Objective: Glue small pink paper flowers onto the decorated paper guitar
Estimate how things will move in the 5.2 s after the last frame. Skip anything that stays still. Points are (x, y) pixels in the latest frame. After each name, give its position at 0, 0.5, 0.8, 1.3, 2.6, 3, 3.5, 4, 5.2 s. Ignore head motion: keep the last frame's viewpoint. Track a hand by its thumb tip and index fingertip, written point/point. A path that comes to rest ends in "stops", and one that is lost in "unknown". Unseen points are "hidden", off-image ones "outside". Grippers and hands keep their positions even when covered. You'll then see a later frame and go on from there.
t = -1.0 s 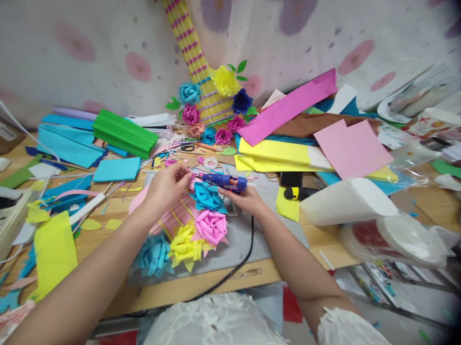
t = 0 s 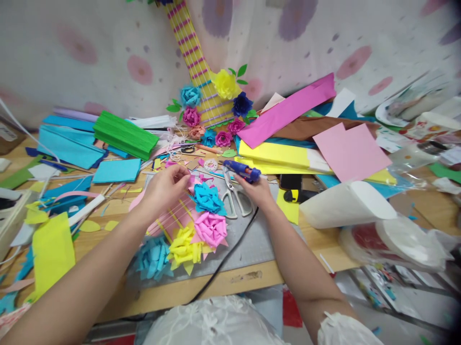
small pink paper petal: (191, 179) (193, 165) (195, 166) (196, 171) hidden hidden hidden hidden hidden
left hand: (191, 177)/(189, 180) (191, 166)/(193, 158) (192, 169)/(201, 154) (193, 168)/(202, 157) (174, 167)/(177, 151) (173, 168)/(176, 153) (171, 168)/(174, 153) (167, 169)/(171, 156) (176, 172)/(178, 170)
right hand: (234, 176)/(236, 175) (237, 179)/(245, 175) (215, 171)/(223, 152) (196, 173)/(195, 156) (194, 173)/(197, 168) (190, 176)/(195, 170) (190, 177)/(195, 172) (191, 181)/(190, 171) (187, 174)/(193, 172)

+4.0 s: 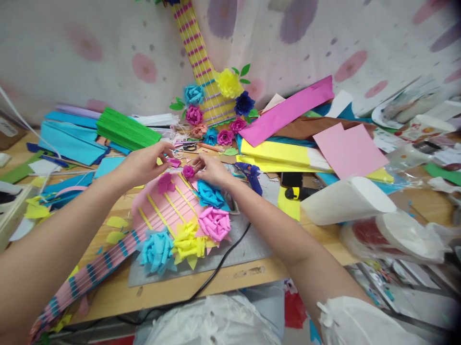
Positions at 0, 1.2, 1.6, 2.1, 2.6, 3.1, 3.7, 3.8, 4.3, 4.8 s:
left hand: (171, 164)/(175, 151) (180, 166)/(182, 166) (180, 167)/(182, 167) (181, 168)/(184, 168) (177, 166)/(179, 166) stops
right hand: (194, 177)/(193, 167) (191, 169)/(196, 168) (195, 170)/(199, 170) (198, 172)/(199, 172) (202, 170)/(203, 168) (194, 167)/(200, 169) (194, 169)/(196, 168) (194, 169)/(197, 166) (197, 168)/(202, 168) (192, 176)/(193, 166)

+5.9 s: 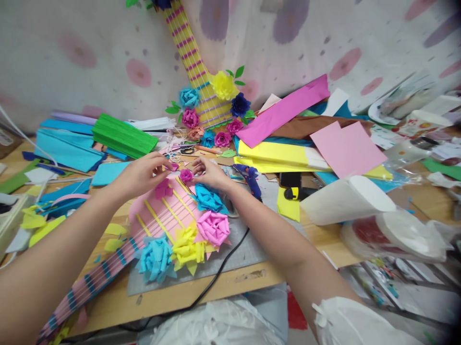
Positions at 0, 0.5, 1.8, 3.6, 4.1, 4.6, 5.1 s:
blue hot glue gun: (249, 175) (249, 175) (249, 175) (247, 172) (212, 181) stops
small pink paper petal: hidden (164, 185) (165, 188) (173, 184) (177, 187) stops
left hand: (171, 172)/(172, 171) (160, 186)/(162, 185) (169, 182)/(166, 183) (177, 183)/(171, 185) (177, 186)/(174, 188) stops
right hand: (189, 182)/(192, 167) (215, 182)/(218, 182) (221, 186)/(220, 188) (239, 175)/(241, 174) (206, 191)/(208, 186) (205, 193)/(206, 186) (204, 194)/(207, 189)

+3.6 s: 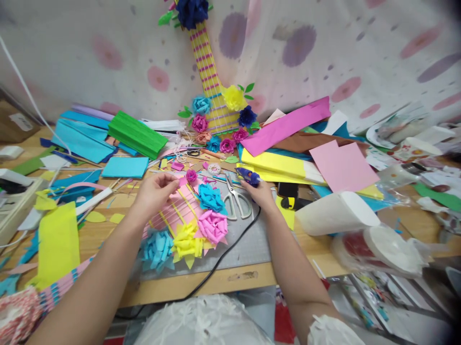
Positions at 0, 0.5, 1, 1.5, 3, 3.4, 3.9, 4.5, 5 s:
blue hot glue gun: (249, 177) (217, 182) (216, 183) (215, 184) (217, 184) (247, 174) (248, 177) stops
left hand: (185, 181)/(179, 182) (184, 183)/(180, 185) (185, 184)/(182, 187) (184, 183)/(181, 185) (188, 184)/(183, 187) (184, 183)/(178, 184) (179, 184)/(174, 177) (178, 181)/(173, 169) (179, 178)/(178, 168)
right hand: (241, 180)/(242, 179) (211, 191)/(211, 187) (209, 192)/(210, 186) (209, 193)/(210, 190) (211, 192)/(211, 187) (238, 178)/(241, 176) (240, 178)/(251, 172) (182, 182)/(173, 172) (183, 181)/(177, 171)

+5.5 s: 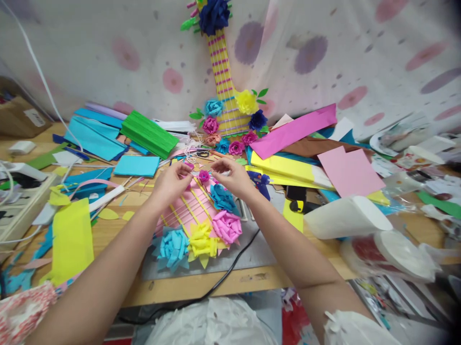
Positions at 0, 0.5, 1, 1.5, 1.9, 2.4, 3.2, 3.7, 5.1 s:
small pink paper petal: (191, 175) (189, 168) (193, 169) (198, 177) (201, 176) (204, 174) (205, 174) (203, 174) (201, 173)
left hand: (190, 177)/(191, 172) (191, 168)/(191, 169) (196, 171)/(197, 170) (197, 179)/(196, 178) (204, 178)/(197, 173) (206, 175)/(196, 177) (205, 175)/(196, 177) (206, 172)/(196, 177) (200, 176)/(200, 178)
right hand: (212, 173)/(210, 170) (212, 172)/(210, 167) (209, 169)/(204, 169) (216, 174)/(216, 173) (215, 175)/(216, 174) (217, 174)/(216, 175) (208, 177)/(207, 177) (205, 176)/(205, 177) (203, 177)/(202, 176)

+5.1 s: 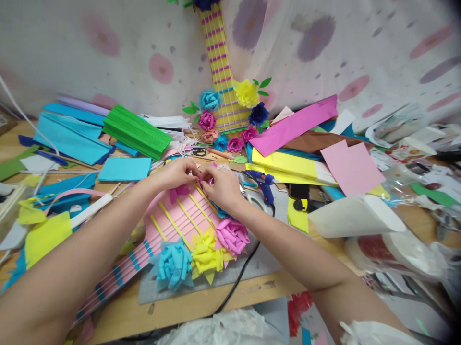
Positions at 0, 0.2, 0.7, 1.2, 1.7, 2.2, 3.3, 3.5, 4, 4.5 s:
left hand: (199, 179)/(199, 181) (199, 179)/(200, 181) (198, 178)/(198, 178) (197, 179)/(197, 179) (196, 178)/(195, 177) (195, 174)/(195, 169) (200, 180)/(201, 172) (200, 181)/(201, 172) (199, 179)/(198, 178) (201, 179)/(200, 179)
right hand: (202, 180)/(202, 179) (203, 181)/(201, 180) (201, 180)/(200, 178) (201, 180)/(198, 176) (202, 179)/(198, 175) (221, 179)/(220, 178) (218, 174)/(213, 182) stops

